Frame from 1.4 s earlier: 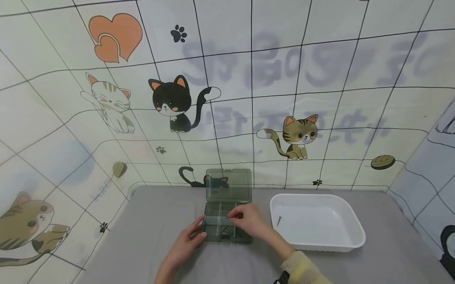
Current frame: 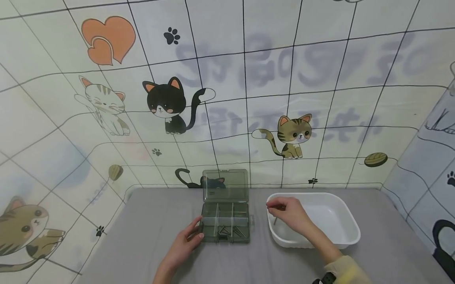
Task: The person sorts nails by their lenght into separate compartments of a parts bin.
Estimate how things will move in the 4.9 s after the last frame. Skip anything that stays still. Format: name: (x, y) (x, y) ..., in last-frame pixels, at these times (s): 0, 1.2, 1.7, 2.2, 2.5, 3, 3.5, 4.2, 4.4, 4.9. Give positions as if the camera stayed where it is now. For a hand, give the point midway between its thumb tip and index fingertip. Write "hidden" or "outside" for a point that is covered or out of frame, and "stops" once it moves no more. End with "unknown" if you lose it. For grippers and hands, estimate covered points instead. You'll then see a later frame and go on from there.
small metal nail: (275, 220) (275, 220) (277, 222) (275, 219) (274, 219) (275, 219) (277, 215) (272, 206) (269, 205) (254, 206)
right hand: (270, 209) (278, 216) (280, 221) (279, 222) (280, 223) (280, 222) (282, 218) (277, 209) (274, 209) (259, 210)

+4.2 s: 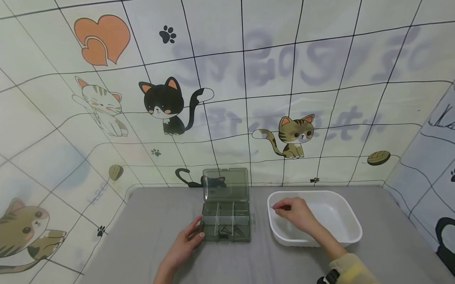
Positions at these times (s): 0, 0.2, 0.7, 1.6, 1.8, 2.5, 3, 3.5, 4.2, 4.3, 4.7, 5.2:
small metal nail: (272, 208) (269, 208) (255, 208) (221, 218) (220, 219) hidden hidden hidden hidden hidden hidden hidden
left hand: (206, 225) (207, 225) (205, 226) (205, 226) (205, 226) (205, 226) (205, 226) (201, 198) (207, 187) stops
right hand: (278, 211) (275, 210) (259, 211) (227, 220) (225, 222) (231, 219) (245, 202) (252, 188) (247, 189) stops

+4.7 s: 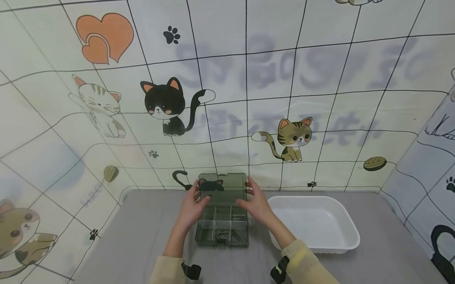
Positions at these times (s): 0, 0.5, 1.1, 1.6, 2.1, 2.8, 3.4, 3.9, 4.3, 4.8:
translucent green parts bin with hinged lid: (223, 212) (222, 215) (222, 220) stops
left hand: (205, 189) (205, 191) (204, 199) (208, 208) (209, 223) (210, 231) stops
right hand: (246, 188) (244, 190) (243, 196) (241, 212) (239, 226) (237, 236) (234, 235) stops

